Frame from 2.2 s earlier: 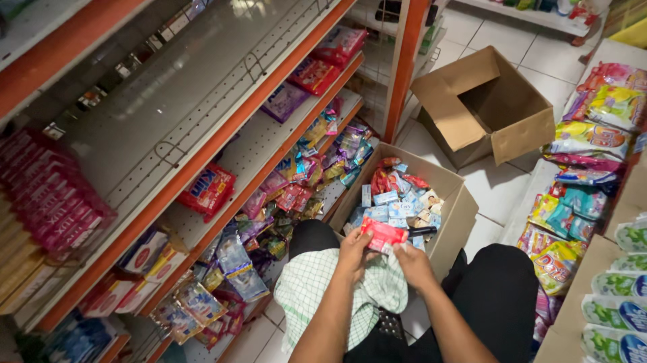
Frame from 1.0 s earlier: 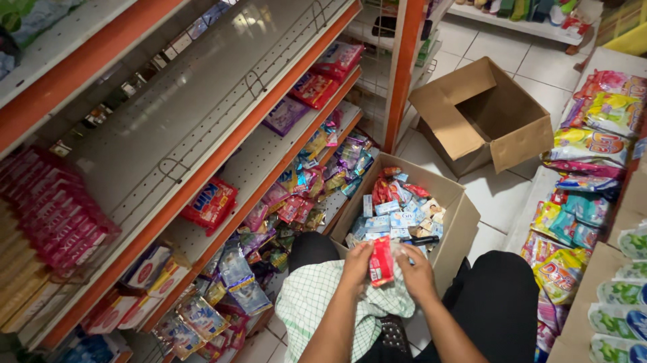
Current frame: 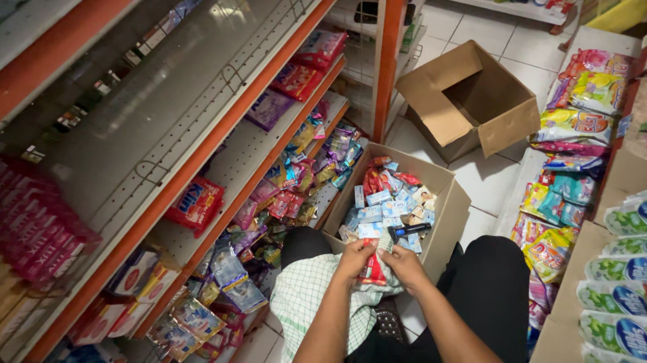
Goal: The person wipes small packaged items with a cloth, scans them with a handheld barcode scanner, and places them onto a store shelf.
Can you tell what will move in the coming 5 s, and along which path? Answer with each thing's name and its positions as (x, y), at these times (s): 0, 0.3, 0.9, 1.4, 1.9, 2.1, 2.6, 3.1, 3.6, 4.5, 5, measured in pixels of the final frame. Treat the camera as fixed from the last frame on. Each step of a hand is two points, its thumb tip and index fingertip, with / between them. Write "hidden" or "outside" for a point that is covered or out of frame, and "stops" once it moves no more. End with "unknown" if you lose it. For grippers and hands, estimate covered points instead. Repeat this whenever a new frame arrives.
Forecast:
red soap packet: (372, 265) (376, 267) (387, 274) (389, 280) (383, 257) (385, 255) (381, 269) (384, 277) (381, 271) (380, 256) (382, 261)
left hand: (376, 242)/(379, 246) (375, 246)/(383, 246) (389, 268)/(392, 254) (391, 275)/(390, 256) (383, 259)/(381, 242) (383, 256)/(381, 240) (384, 262)/(385, 250) (388, 273)/(383, 255) (385, 268)/(383, 251) (378, 243)/(377, 235) (383, 247)/(384, 237)
right hand: (381, 253)/(379, 254) (384, 249)/(379, 247) (387, 249)/(386, 249) (383, 249)/(400, 260) (425, 228)/(414, 239) (424, 231)/(415, 234) (397, 247)/(393, 239) (392, 251)/(395, 252) (388, 249)/(401, 257) (394, 243)/(392, 247) (393, 244)/(394, 246)

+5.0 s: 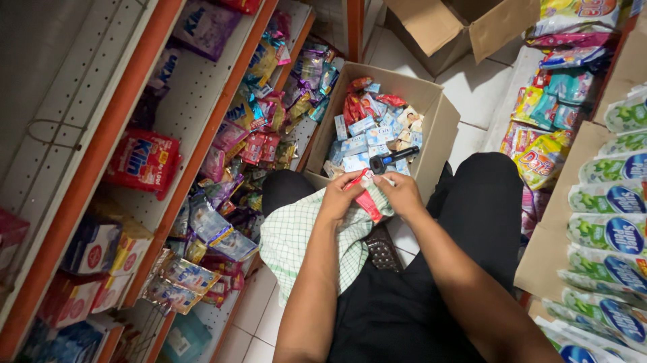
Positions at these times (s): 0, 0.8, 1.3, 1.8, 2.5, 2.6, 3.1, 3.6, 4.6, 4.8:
red soap packet: (365, 199) (370, 210) (369, 207) (372, 206) (338, 167) (340, 167) (343, 167) (360, 172) (367, 166) (366, 165)
white cloth with green checks: (313, 232) (314, 233) (314, 233) (315, 233) (320, 232) (321, 231) (313, 240) (328, 226) (314, 230) (316, 230)
left hand: (365, 184)/(365, 174) (373, 198)/(369, 175) (375, 206)/(373, 181) (379, 208)/(374, 180) (324, 170)/(329, 160) (324, 169)/(331, 159) (327, 169)/(332, 161) (343, 174)/(350, 166) (357, 176)/(365, 165) (356, 175)/(365, 164)
right hand: (376, 179)/(376, 182) (375, 185)/(376, 179) (373, 187)/(377, 175) (379, 179)/(382, 174) (381, 186)/(384, 182) (388, 177)/(391, 170) (366, 229)/(373, 230) (438, 162)/(443, 155) (363, 190)/(366, 166) (362, 194)/(367, 169)

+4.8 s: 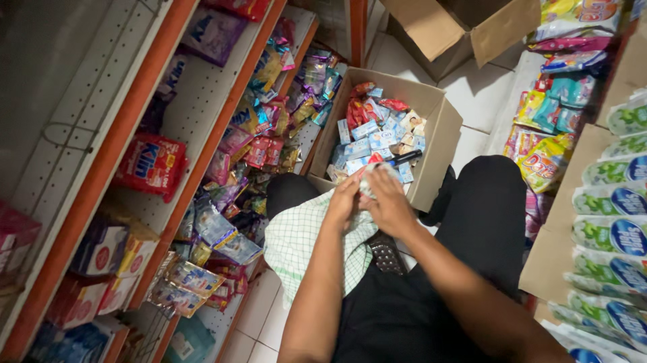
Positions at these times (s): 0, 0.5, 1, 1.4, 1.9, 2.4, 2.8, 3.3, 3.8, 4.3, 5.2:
red soap packet: (368, 168) (369, 168) (370, 169) (368, 169) (359, 169) (354, 168) (358, 169) (356, 170) (360, 175) (361, 175) (374, 177)
left hand: (357, 178)/(367, 168) (352, 177)/(361, 166) (352, 177)/(362, 167) (350, 176)/(360, 170) (344, 175)/(350, 166) (338, 174)/(346, 166) (343, 173)/(353, 165) (339, 177)/(347, 169) (343, 176)/(354, 169) (344, 176)/(355, 169) (353, 182)/(358, 187)
right hand: (364, 197)/(368, 172) (357, 203)/(362, 178) (356, 207)/(359, 181) (356, 206)/(361, 181) (352, 210)/(357, 183) (348, 214)/(353, 187) (352, 204)/(360, 177) (348, 210)/(355, 184) (381, 186)/(381, 166) (382, 182)/(397, 158) (399, 171)/(395, 179)

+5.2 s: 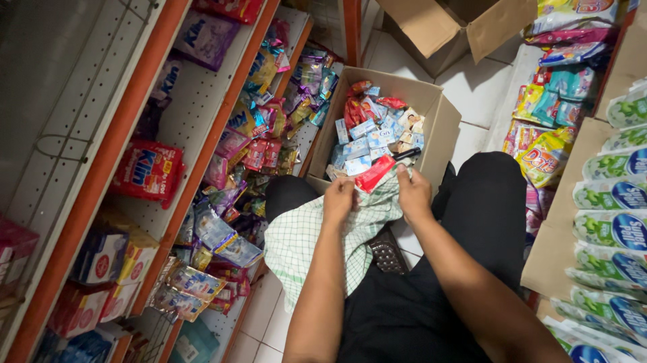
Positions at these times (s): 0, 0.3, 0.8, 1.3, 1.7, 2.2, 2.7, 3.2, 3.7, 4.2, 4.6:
red soap packet: (373, 174) (361, 178) (350, 175) (357, 175) (348, 170) (340, 170) (364, 187) (355, 176) (360, 173) (370, 194) (370, 195)
left hand: (352, 180)/(357, 185) (346, 172)/(364, 180) (348, 175)/(354, 173) (343, 178)/(353, 175) (334, 173)/(347, 168) (321, 169)/(334, 163) (360, 185)/(368, 178) (340, 173)/(352, 167) (353, 179)/(364, 176) (360, 184)/(375, 187) (355, 181)/(370, 183)
right hand: (398, 168)/(394, 176) (380, 187)/(380, 183) (358, 197)/(362, 174) (382, 181)/(387, 170) (372, 189)/(369, 187) (382, 183)/(379, 184) (386, 177)/(378, 176) (406, 166)/(400, 174) (359, 198)/(366, 177) (386, 181)/(383, 176) (390, 174)/(383, 190)

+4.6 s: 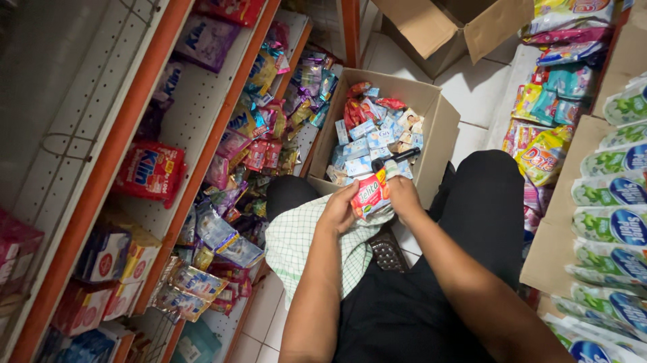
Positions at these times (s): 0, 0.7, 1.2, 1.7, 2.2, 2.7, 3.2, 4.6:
red soap packet: (370, 194) (354, 170) (363, 186) (358, 174) (366, 188) (369, 191) (356, 184) (372, 215)
left hand: (355, 181)/(370, 183) (339, 174)/(356, 175) (342, 174)/(360, 174) (349, 177)/(350, 166) (362, 184)/(359, 172) (369, 190)/(364, 174) (349, 178)/(347, 168) (380, 214)/(378, 186)
right hand: (391, 173)/(384, 189) (359, 194)/(366, 169) (384, 181)/(380, 177) (384, 178)/(379, 174) (382, 177)/(377, 176) (378, 180)/(375, 182) (399, 166)/(392, 169) (377, 184)/(374, 188)

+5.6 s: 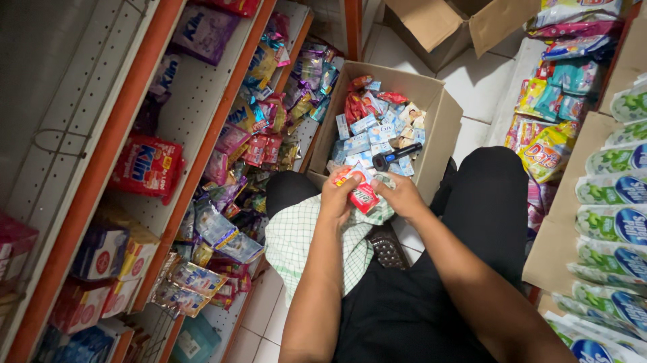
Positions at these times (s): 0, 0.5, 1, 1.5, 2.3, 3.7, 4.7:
red soap packet: (358, 191) (357, 192) (354, 200) (370, 196) (363, 191) (357, 179) (358, 164)
left hand: (356, 176)/(353, 166) (351, 175)/(347, 171) (361, 182)/(361, 176) (372, 189)/(370, 172) (367, 187)/(368, 175) (357, 180)/(356, 168) (347, 148)/(365, 158)
right hand: (373, 183)/(371, 179) (407, 159)/(391, 164) (370, 190)/(366, 185) (391, 175)/(383, 179) (376, 180)/(375, 177) (369, 192)/(364, 189) (392, 158)/(398, 151)

